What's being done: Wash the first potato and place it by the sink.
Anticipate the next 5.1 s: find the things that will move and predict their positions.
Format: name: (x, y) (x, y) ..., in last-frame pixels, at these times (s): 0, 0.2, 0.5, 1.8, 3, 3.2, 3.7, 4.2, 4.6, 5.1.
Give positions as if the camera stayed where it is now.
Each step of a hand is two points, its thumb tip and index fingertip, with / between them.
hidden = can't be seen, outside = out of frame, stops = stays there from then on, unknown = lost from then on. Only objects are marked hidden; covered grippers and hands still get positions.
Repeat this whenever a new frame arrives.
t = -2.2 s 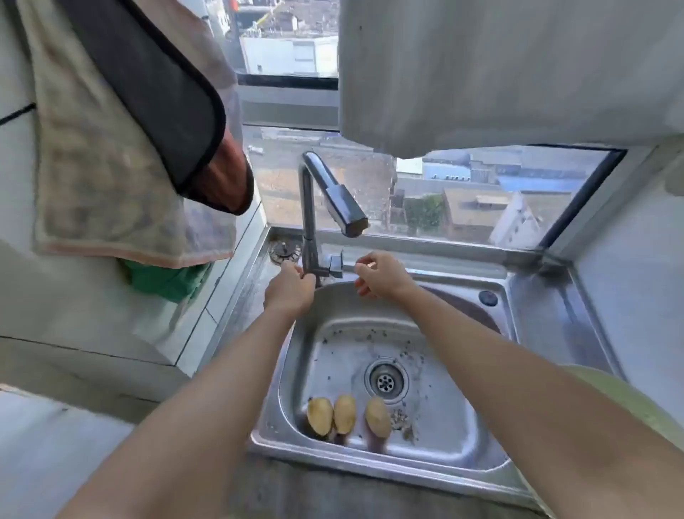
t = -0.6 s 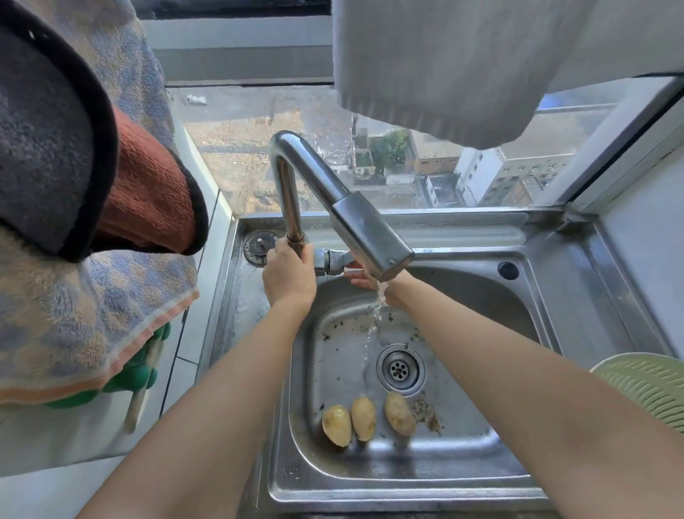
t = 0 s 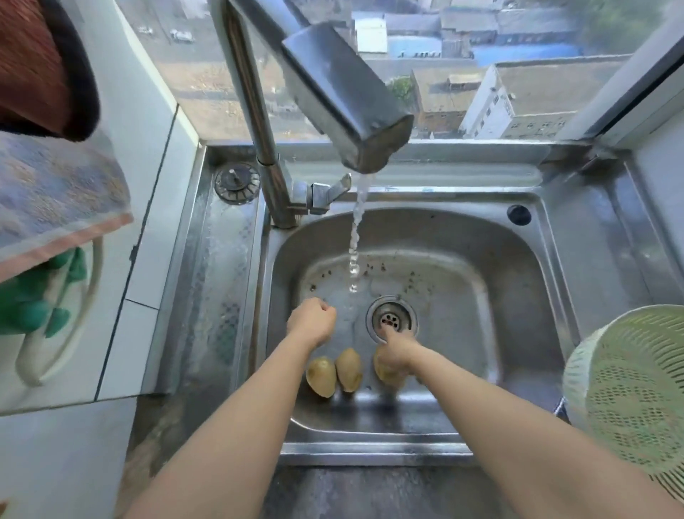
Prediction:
long yellow potato: (385, 366) (382, 367) (372, 323) (344, 273) (341, 283) (338, 283) (340, 286) (348, 287) (348, 280) (352, 272)
left hand: (326, 312)/(328, 322) (340, 300)/(342, 308) (343, 281)/(345, 288) (327, 257)/(350, 274) (319, 287)/(339, 286) (317, 290)/(341, 298) (325, 295)/(346, 304) (327, 269)/(346, 290) (315, 271)/(338, 278) (333, 253)/(360, 273)
right hand: (382, 353)/(383, 337) (377, 367)/(378, 346) (365, 303)/(365, 308) (331, 242)/(351, 264) (345, 246)/(333, 246) (330, 267)/(320, 256) (350, 255)/(337, 255) (357, 249)/(342, 247) (351, 253)/(338, 265) (336, 250)/(325, 251)

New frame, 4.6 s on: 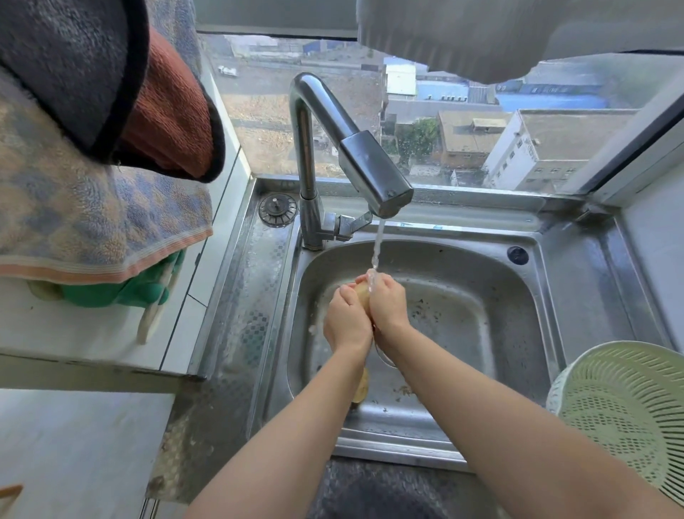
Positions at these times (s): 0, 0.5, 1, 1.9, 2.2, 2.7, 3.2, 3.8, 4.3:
long yellow potato: (363, 296) (367, 290) (372, 283) (360, 278) (366, 283) (358, 291) (356, 291) (359, 291) (351, 290)
left hand: (337, 286)/(354, 295) (353, 273)/(374, 291) (366, 268)/(380, 277) (344, 265)/(358, 279) (353, 269)/(383, 279) (325, 284)/(344, 291) (332, 273)/(338, 276) (335, 272)/(340, 275) (320, 273)/(332, 285)
right hand: (368, 274)/(356, 283) (356, 270)/(346, 271) (380, 247)/(363, 263) (358, 254)/(355, 254) (378, 256)/(365, 252) (366, 263)/(353, 262) (354, 286)/(349, 277) stops

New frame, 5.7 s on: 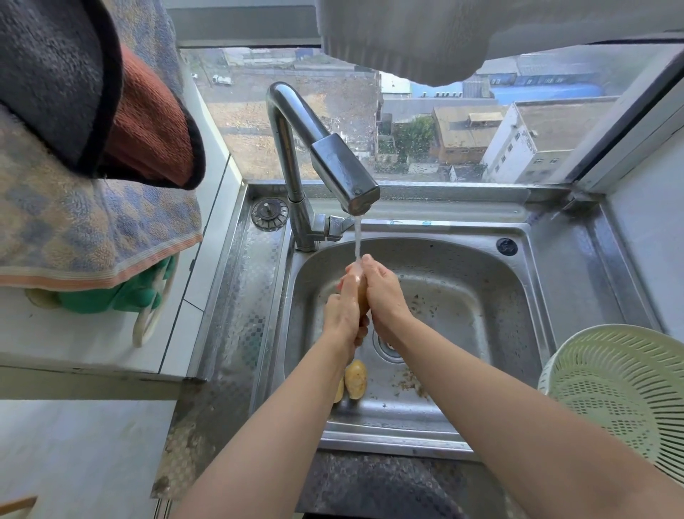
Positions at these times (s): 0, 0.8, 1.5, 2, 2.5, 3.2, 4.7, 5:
left hand: (353, 264)/(370, 307) (333, 272)/(360, 302) (333, 266)/(359, 268) (332, 263)/(350, 268) (329, 270)/(347, 271) (329, 268)/(346, 275) (356, 296)/(367, 312) (354, 300)/(361, 312)
right hand: (360, 259)/(342, 271) (360, 263)/(346, 266) (375, 271)/(363, 302) (362, 272)/(349, 296) (363, 282)/(354, 295) (348, 289)/(356, 289) (354, 301)/(333, 275) (352, 292)/(332, 274)

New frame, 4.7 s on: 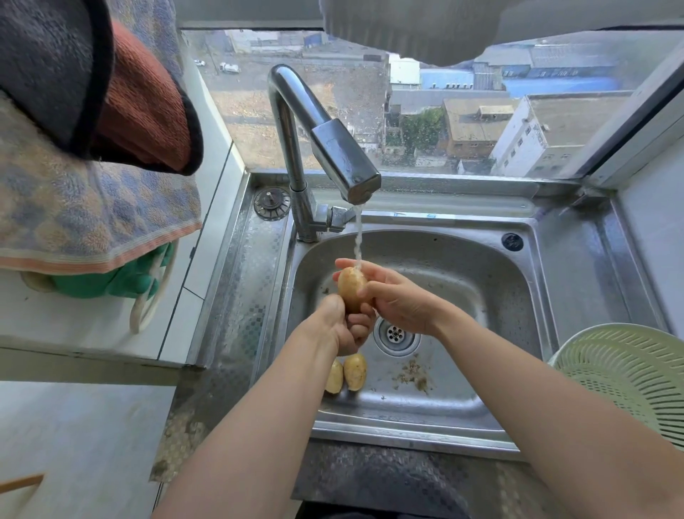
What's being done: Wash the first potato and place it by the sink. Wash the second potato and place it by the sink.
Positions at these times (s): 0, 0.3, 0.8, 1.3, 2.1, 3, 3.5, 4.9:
long yellow potato: (352, 288) (353, 284) (328, 280) (367, 267) (358, 298) (227, 375) (240, 366) (240, 366)
oval yellow potato: (355, 371) (355, 371) (355, 371) (355, 371) (355, 371) (355, 371) (352, 370) (366, 297)
left hand: (357, 288)/(367, 304) (355, 292)/(361, 304) (325, 280)/(356, 284) (379, 250)/(373, 272) (348, 266)/(365, 282) (284, 339)/(273, 318) (344, 321)/(349, 325) (350, 281)/(371, 290)
right hand: (354, 293)/(334, 267) (352, 284)/(333, 265) (325, 245)/(313, 261) (394, 250)/(363, 247) (344, 272)/(339, 285) (321, 311)/(316, 318) (352, 378)/(348, 367) (364, 283)/(357, 282)

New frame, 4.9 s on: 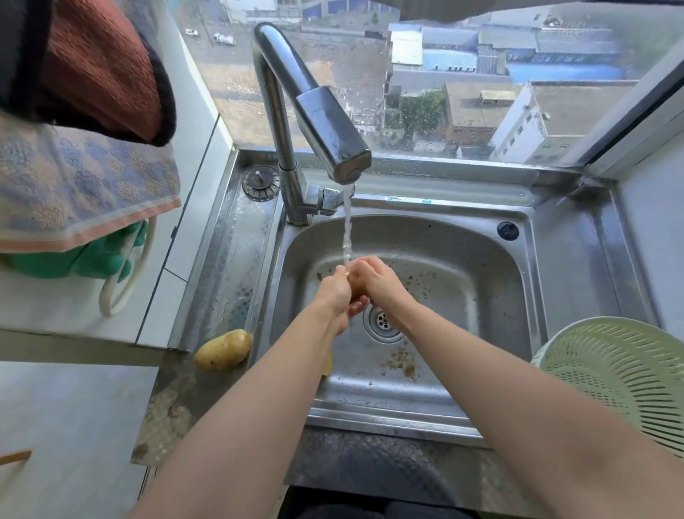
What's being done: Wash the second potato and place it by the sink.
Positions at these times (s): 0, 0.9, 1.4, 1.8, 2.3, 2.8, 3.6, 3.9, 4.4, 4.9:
oval yellow potato: (356, 284) (359, 278) (352, 271) (355, 272) (352, 271) (359, 273) (349, 266) (360, 268) (368, 269) (371, 273)
left hand: (340, 267)/(362, 277) (347, 258)/(357, 272) (355, 261)/(356, 270) (342, 263)/(354, 277) (338, 268)/(347, 278) (350, 265)/(357, 277) (332, 254)/(344, 274) (327, 255)/(342, 274) (338, 262)/(359, 276) (334, 253)/(355, 281)
right hand: (354, 269)/(347, 268) (353, 248)/(353, 257) (355, 256)/(353, 263) (347, 253)/(349, 264) (353, 271)/(351, 282) (370, 242)/(358, 272) (349, 263)/(349, 260) (352, 261)/(359, 262) (355, 269)/(366, 256) (377, 256)/(371, 266)

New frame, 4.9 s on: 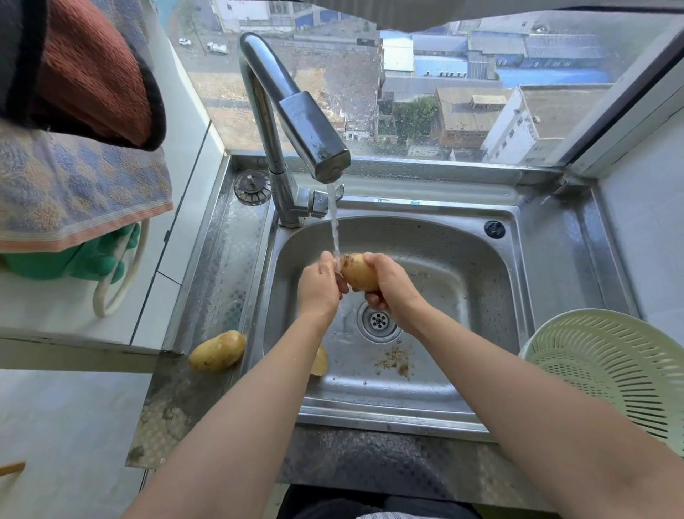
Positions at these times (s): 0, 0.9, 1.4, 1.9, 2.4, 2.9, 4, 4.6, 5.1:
oval yellow potato: (360, 272) (347, 282) (358, 274) (352, 271) (351, 273) (352, 272) (356, 272) (354, 275) (335, 280)
left hand: (325, 254)/(345, 280) (332, 257)/(350, 261) (339, 264)/(348, 283) (330, 255)/(338, 279) (336, 261)/(343, 285) (328, 247)/(336, 275) (343, 258)/(363, 261) (335, 247)/(354, 252) (311, 252)/(331, 261)
right hand: (366, 255)/(361, 266) (337, 278)/(341, 272) (342, 265)/(348, 262) (343, 259)/(345, 263) (351, 260)/(353, 266) (349, 258)/(350, 263) (356, 255)/(356, 260) (356, 250)/(356, 264) (340, 253)/(336, 270)

